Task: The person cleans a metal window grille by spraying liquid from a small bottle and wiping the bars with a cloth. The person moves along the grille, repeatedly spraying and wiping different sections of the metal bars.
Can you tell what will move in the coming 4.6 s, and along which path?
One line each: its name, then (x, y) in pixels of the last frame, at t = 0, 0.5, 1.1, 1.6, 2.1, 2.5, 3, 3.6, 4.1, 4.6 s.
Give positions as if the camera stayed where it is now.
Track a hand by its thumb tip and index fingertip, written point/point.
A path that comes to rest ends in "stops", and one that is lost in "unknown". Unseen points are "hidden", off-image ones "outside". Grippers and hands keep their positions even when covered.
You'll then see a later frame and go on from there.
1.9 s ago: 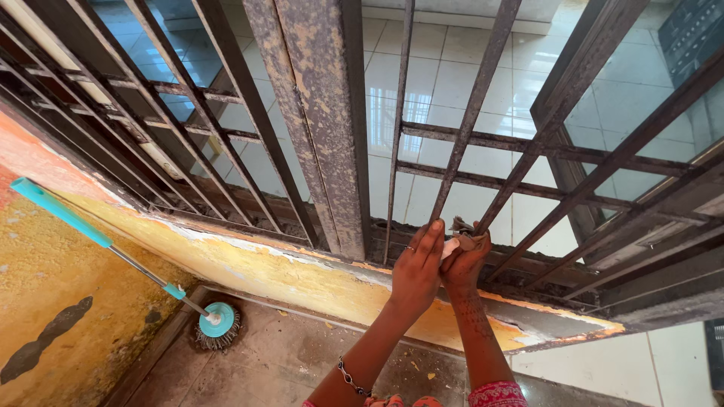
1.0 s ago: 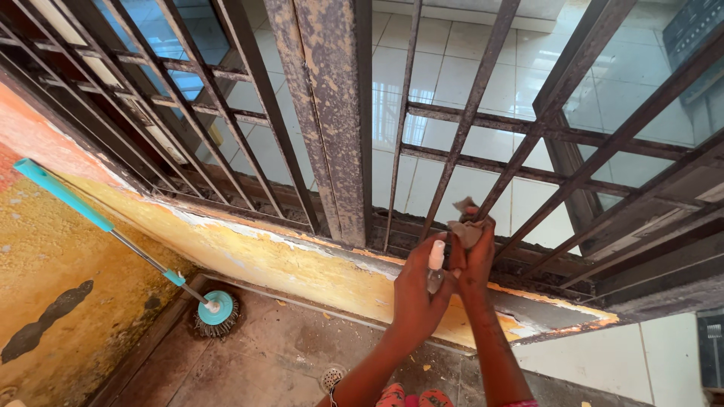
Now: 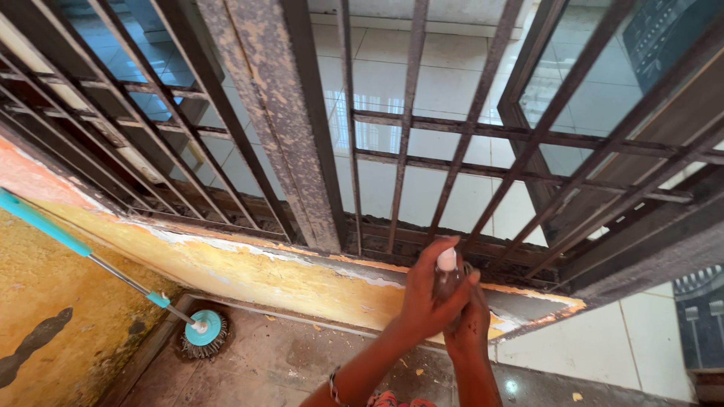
small clear spray bottle: (447, 277) (599, 264) (484, 237) (351, 240) (434, 259) (531, 271) (508, 269) (502, 253) (524, 244) (539, 251)
brownish-grey wiping cloth: (466, 277) (507, 257) (576, 224) (471, 225) (513, 247) (599, 260) (685, 139) (686, 145) outside (711, 194)
left hand: (473, 277)/(454, 238) (612, 256)/(637, 232) (492, 216)/(500, 202) (363, 212)/(337, 212) (448, 242)/(441, 234) (543, 264)/(551, 245) (518, 253)/(533, 235) (505, 243)/(515, 219) (533, 242)/(554, 226) (539, 252)/(554, 225)
right hand: (477, 275)/(456, 260) (570, 294)/(562, 280) (540, 240)/(587, 210) (452, 251)/(474, 209) (494, 260)/(520, 230) (567, 267)/(609, 246) (673, 184)/(701, 135) (671, 196)/(688, 164) outside outside

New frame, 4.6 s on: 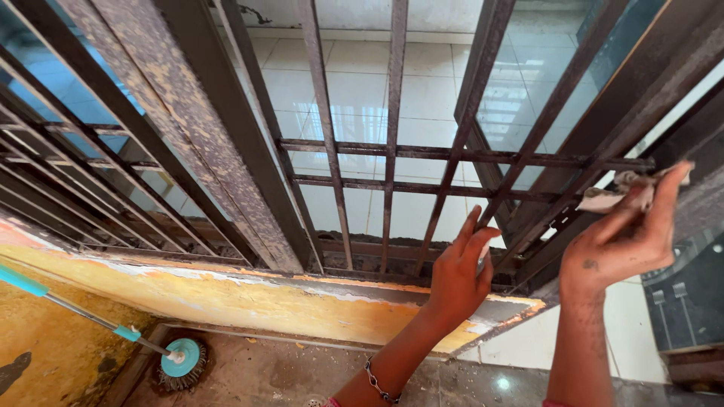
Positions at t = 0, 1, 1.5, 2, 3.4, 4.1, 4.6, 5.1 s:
small clear spray bottle: (483, 258) (478, 252) (478, 260) (479, 258) (452, 259) (440, 259) stops
brownish-grey wiping cloth: (624, 193) (595, 216) (602, 167) (561, 206) (601, 207) (581, 190) (532, 188) (535, 193)
left hand: (485, 258)/(494, 232) (478, 259)/(493, 232) (476, 266)/(496, 237) (477, 270)/(497, 240) (455, 254)/(466, 232) (449, 253)/(446, 227) (450, 260)/(452, 226) (444, 263)/(448, 228)
right hand: (637, 205)/(673, 183) (594, 217)/(598, 217) (563, 196)/(607, 166) (549, 216)/(563, 181) (590, 238)/(589, 196) (594, 220)/(588, 202) (518, 209)/(526, 185) (538, 212)/(531, 186)

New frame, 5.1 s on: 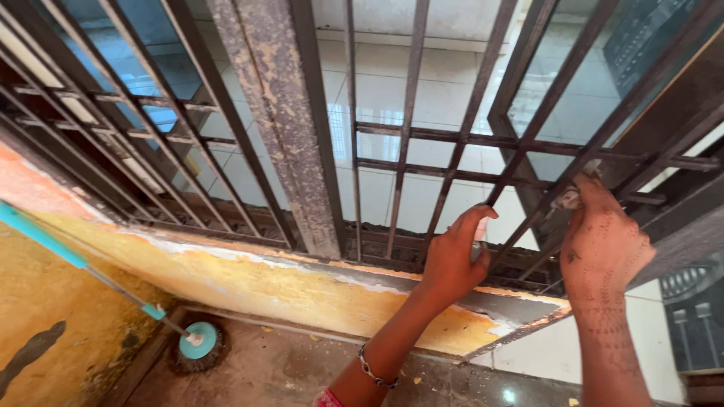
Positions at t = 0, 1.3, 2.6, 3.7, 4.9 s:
small clear spray bottle: (478, 241) (437, 224) (437, 220) (433, 221) (436, 228)
brownish-grey wiping cloth: (578, 188) (612, 122) (560, 191) (513, 199) (516, 114)
left hand: (483, 250)/(492, 215) (443, 224)/(444, 196) (442, 221)/(445, 196) (436, 221)/(439, 199) (438, 229)/(441, 204)
right hand: (579, 205)/(574, 180) (578, 165)/(623, 129) (507, 195)/(523, 171) (478, 212)/(500, 179) (491, 160)/(484, 125)

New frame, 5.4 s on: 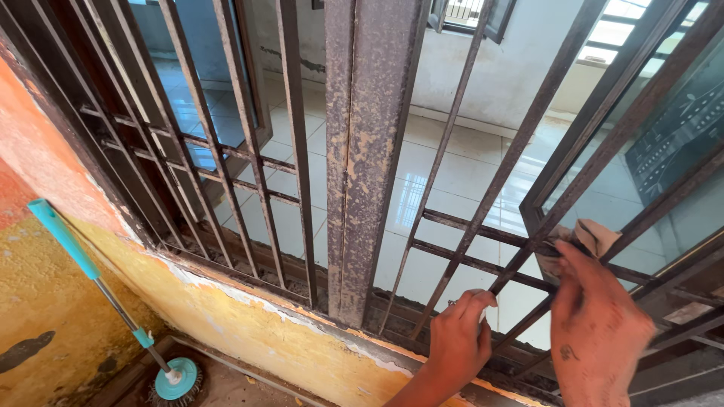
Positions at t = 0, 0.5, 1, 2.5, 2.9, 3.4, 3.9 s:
small clear spray bottle: (482, 320) (480, 321) (484, 324) (478, 318) (488, 320) (479, 318) (457, 318)
brownish-grey wiping cloth: (579, 244) (595, 279) (583, 256) (549, 272) (552, 283) (545, 286) (493, 273)
left hand: (480, 324)/(490, 300) (480, 324)/(490, 302) (482, 328)/(492, 303) (474, 323)/(484, 302) (482, 324)/(491, 301) (481, 325)/(487, 302) (467, 315)/(463, 291)
right hand: (569, 266)/(564, 243) (660, 328)/(654, 312) (537, 275)/(548, 259) (513, 289)/(513, 283) (509, 300)/(525, 275) (524, 317)/(518, 288) (479, 291)/(473, 263)

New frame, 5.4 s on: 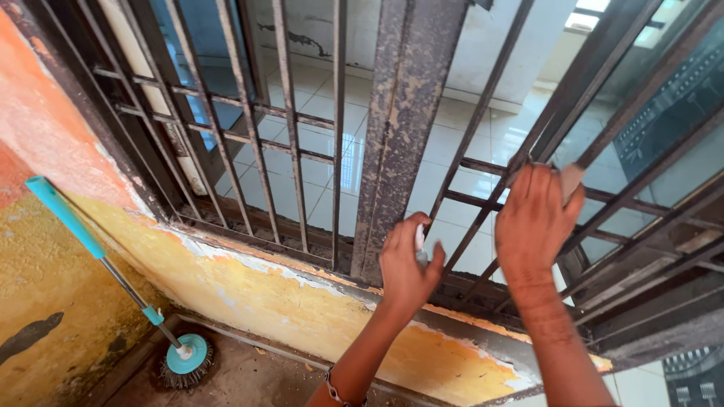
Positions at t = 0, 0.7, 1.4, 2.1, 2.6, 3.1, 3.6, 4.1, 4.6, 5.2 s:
small clear spray bottle: (421, 249) (469, 247) (445, 239) (439, 243) stops
brownish-grey wiping cloth: (560, 179) (563, 169) (553, 181) (541, 204) (555, 170) (469, 238) (518, 157) (538, 179) (504, 170) (497, 193)
left hand: (436, 240)/(428, 217) (489, 226)/(484, 217) (452, 227)/(454, 211) (450, 230)/(453, 213) (444, 233)/(449, 218) (442, 233)/(446, 217) (439, 237)/(443, 221) (442, 237)/(448, 217) (440, 239)/(447, 221) (440, 237)/(446, 215)
right hand: (520, 184)/(527, 160) (522, 203)/(528, 174) (523, 204)/(527, 173) (502, 222)/(514, 201) (528, 189)/(530, 158) (490, 244)/(489, 230) (473, 194)/(480, 167) (508, 186)/(501, 155) (467, 187)/(481, 156) (464, 203)/(469, 190)

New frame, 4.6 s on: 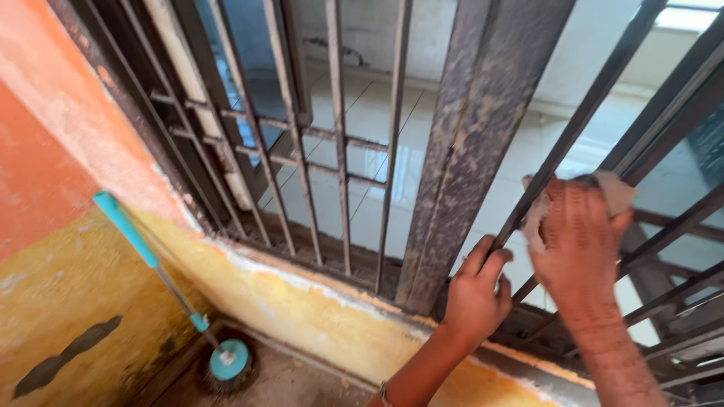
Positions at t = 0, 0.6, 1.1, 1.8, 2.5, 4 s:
small clear spray bottle: (498, 288) (496, 282) (485, 284) (454, 285) (479, 304) (463, 322)
brownish-grey wiping cloth: (583, 201) (569, 224) (560, 227) (542, 194) (517, 247) (494, 309)
left hand: (498, 275)/(507, 256) (497, 273)/(506, 249) (491, 278)/(497, 256) (467, 274)/(463, 262) (488, 287)/(481, 275) (482, 309)/(474, 292)
right hand: (534, 219)/(553, 183) (526, 234)/(533, 219) (522, 243)/(523, 234) (529, 215)/(525, 176) (512, 276)/(503, 250) (502, 317)/(498, 300)

